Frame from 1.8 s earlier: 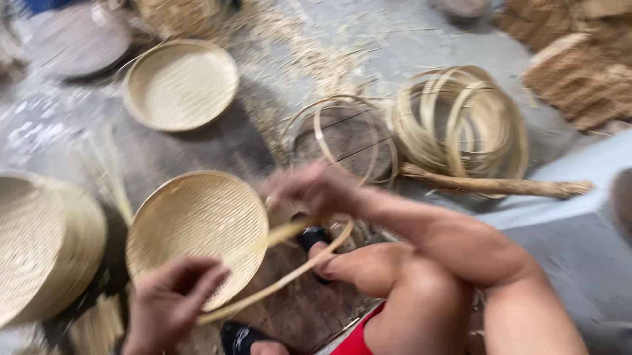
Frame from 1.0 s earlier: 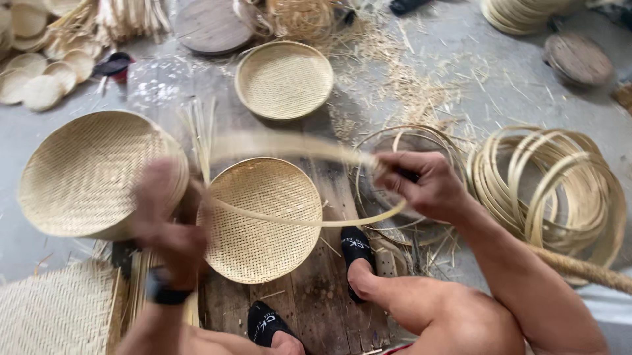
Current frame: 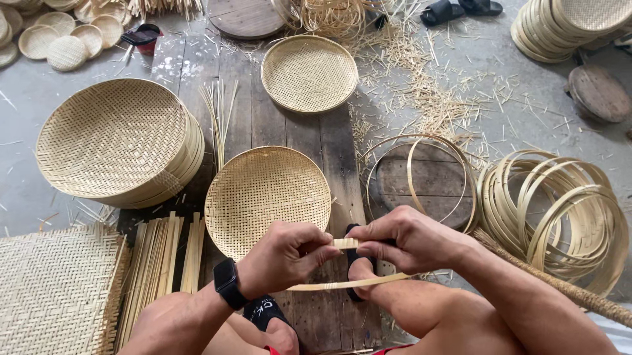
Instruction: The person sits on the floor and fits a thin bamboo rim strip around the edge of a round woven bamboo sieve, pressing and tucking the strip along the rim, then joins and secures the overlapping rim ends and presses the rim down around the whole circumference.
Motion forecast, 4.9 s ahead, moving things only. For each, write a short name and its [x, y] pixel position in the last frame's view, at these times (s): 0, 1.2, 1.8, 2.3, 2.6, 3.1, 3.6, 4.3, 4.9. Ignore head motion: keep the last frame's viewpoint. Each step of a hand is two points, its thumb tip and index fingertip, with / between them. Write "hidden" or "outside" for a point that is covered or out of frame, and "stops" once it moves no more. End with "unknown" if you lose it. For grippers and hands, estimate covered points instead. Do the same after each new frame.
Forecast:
thin bamboo rim hoop: [344, 264] [343, 267] [286, 198] [280, 215] [299, 224] [284, 220] [284, 220] [282, 217] [276, 213]
round woven bamboo sieve: [268, 205] [268, 205] [268, 205] [268, 205] [278, 205] [289, 225] [291, 229] [289, 223] [286, 223]
small purple clip: hidden hidden [377, 170] [327, 157] [322, 157] [313, 163] [299, 156] [277, 148] [260, 143]
left hand: [337, 255]/[330, 250] [336, 254]/[334, 243] [227, 160]/[227, 150] [228, 161]/[227, 162] [213, 207]/[208, 199] [258, 162]/[257, 159] [259, 172]/[257, 166] [257, 164]/[258, 162] [258, 169]/[263, 161]
right hand: [364, 252]/[349, 242] [362, 256]/[348, 240] [363, 160]/[374, 142] [332, 165]/[333, 160] [329, 170]/[329, 166] [321, 174]/[322, 174] [327, 182]/[325, 177] [292, 165]/[290, 164] [275, 157]/[268, 153]

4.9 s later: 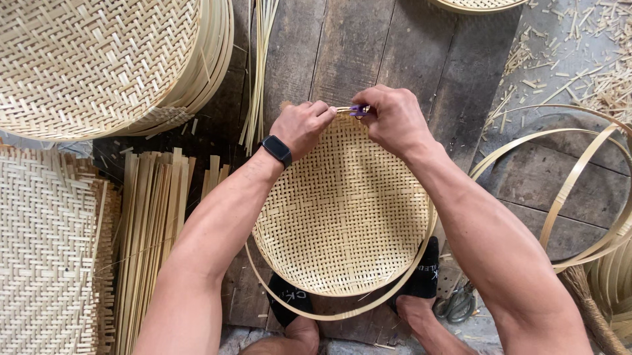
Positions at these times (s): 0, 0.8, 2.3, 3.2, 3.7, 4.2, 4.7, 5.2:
thin bamboo rim hoop: [341, 213] [339, 217] [331, 205] [333, 203] [333, 204] [334, 206] [334, 199] [334, 200]
round woven bamboo sieve: [343, 204] [344, 204] [333, 196] [333, 191] [335, 193] [334, 196] [334, 191] [335, 198]
small purple clip: [359, 109] [276, 148] stops
left hand: [325, 118]/[337, 108] [329, 117]/[338, 93] [294, 294]/[274, 282] [290, 303]/[278, 276] [295, 294]/[275, 279] [292, 296]/[271, 283] [272, 284]/[255, 254] [274, 277]/[258, 251]
right hand: [363, 111]/[353, 101] [322, 272]/[325, 240] [349, 294]/[352, 287] [375, 284]/[367, 277] [336, 297]/[336, 290] [332, 296]/[343, 285] [345, 293]/[348, 290] [336, 140]/[357, 113]

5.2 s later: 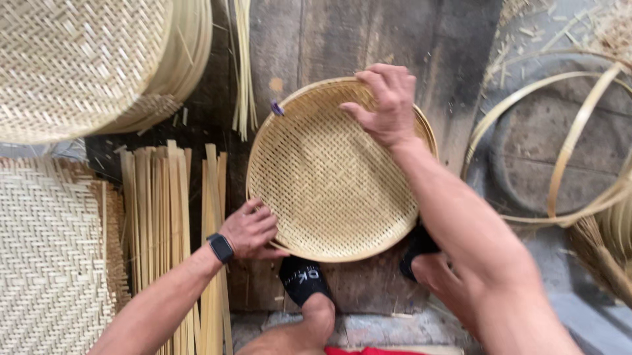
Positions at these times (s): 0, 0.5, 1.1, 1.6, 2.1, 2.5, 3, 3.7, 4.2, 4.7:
left hand: [289, 253]/[270, 230] [291, 255]/[276, 231] [292, 253]/[274, 230] [294, 255]/[273, 232] [297, 259]/[275, 235] [330, 262]/[305, 245] [329, 266]/[306, 248] [331, 266]/[306, 256] [318, 265]/[299, 251] [315, 258]/[298, 241]
right hand: [337, 107]/[355, 74] [317, 82]/[339, 74] [325, 75]/[340, 71] [342, 85]/[364, 78] [418, 126]/[432, 124] [429, 136]/[447, 133] [372, 239]/[373, 231] [358, 261]/[363, 251] [367, 257]/[367, 255] [348, 262]/[347, 250]

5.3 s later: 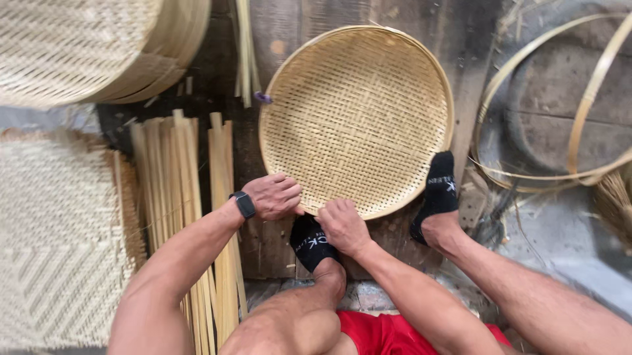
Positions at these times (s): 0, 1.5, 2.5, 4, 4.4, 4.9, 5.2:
left hand: [308, 212]/[296, 200] [320, 219]/[312, 206] [314, 215]/[303, 203] [308, 216]/[300, 202] [308, 218]/[299, 204] [308, 208]/[304, 179] [286, 181]/[281, 179]
right hand: [314, 220]/[319, 214] [344, 230]/[351, 217] [317, 225]/[316, 221] [311, 219]/[313, 214] [309, 221]/[314, 214] [315, 221]/[329, 213] [302, 221]/[318, 212]

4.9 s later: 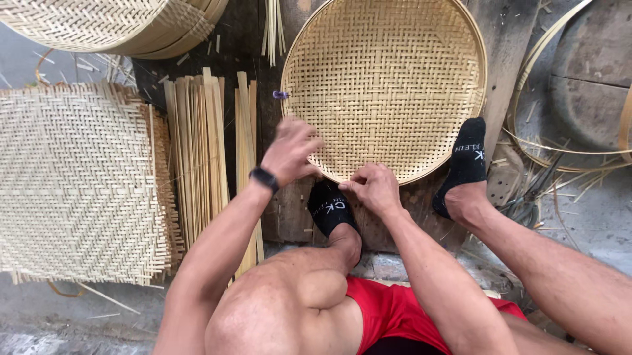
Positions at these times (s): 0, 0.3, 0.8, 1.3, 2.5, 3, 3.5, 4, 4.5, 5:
thin bamboo rim hoop: [384, 87] [384, 87] [384, 84] [384, 83] [385, 73] [388, 77] [387, 83] [386, 85] [387, 90] [398, 92]
round woven bamboo sieve: [384, 87] [384, 87] [384, 84] [384, 83] [385, 73] [388, 77] [387, 83] [386, 85] [387, 90] [398, 92]
left hand: [329, 169]/[327, 139] [308, 142]/[304, 141] [311, 135]/[308, 137] [297, 99]/[294, 114] [319, 137]/[317, 145] [324, 147]/[320, 149] [332, 152]/[330, 157] [365, 181]/[354, 178] [340, 163]/[327, 164] [334, 164]/[310, 153]
right hand: [335, 184]/[350, 178] [322, 183]/[339, 176] [320, 174]/[337, 173] [304, 158]/[321, 164] [341, 170]/[354, 168] [357, 165]/[350, 175] [359, 159]/[351, 172] [366, 185]/[375, 179] [408, 176]/[400, 158] [530, 170]/[530, 151]

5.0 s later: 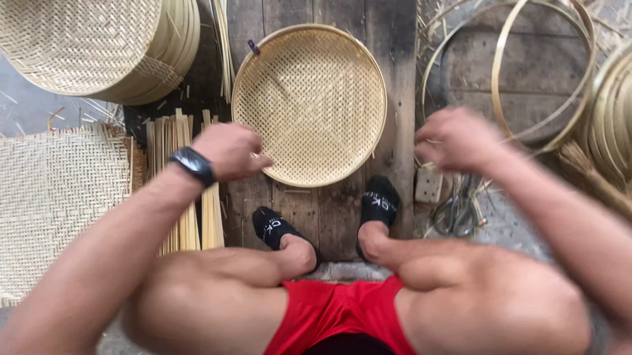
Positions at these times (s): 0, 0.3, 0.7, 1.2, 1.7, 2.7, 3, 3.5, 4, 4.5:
thin bamboo rim hoop: [309, 106] [310, 103] [315, 104] [318, 101] [318, 93] [309, 104] [307, 104] [314, 108] [311, 116] [315, 100]
round woven bamboo sieve: [309, 106] [310, 103] [315, 104] [318, 101] [318, 93] [309, 104] [307, 104] [314, 108] [311, 116] [315, 100]
small purple clip: [254, 47] [254, 47] [254, 47] [254, 47] [254, 47] [254, 47] [254, 47] [332, 65] [404, 82] hidden
left hand: [266, 164]/[248, 158] [348, 178]/[340, 172] [343, 181]/[332, 181] [341, 176]/[329, 177] [340, 181]/[333, 175] [359, 173]/[351, 173] [358, 173]/[348, 176] [346, 186]/[342, 180] [358, 182]/[355, 173] [260, 82]/[222, 48]
right hand: [419, 152]/[419, 140] [360, 160]/[357, 148] [357, 174]/[363, 159] [350, 172]/[361, 162] [373, 153]/[373, 142] [376, 129]/[381, 128] [375, 131]/[378, 131] [380, 96]/[390, 91] [401, 114]/[409, 113] [382, 130]/[384, 128]

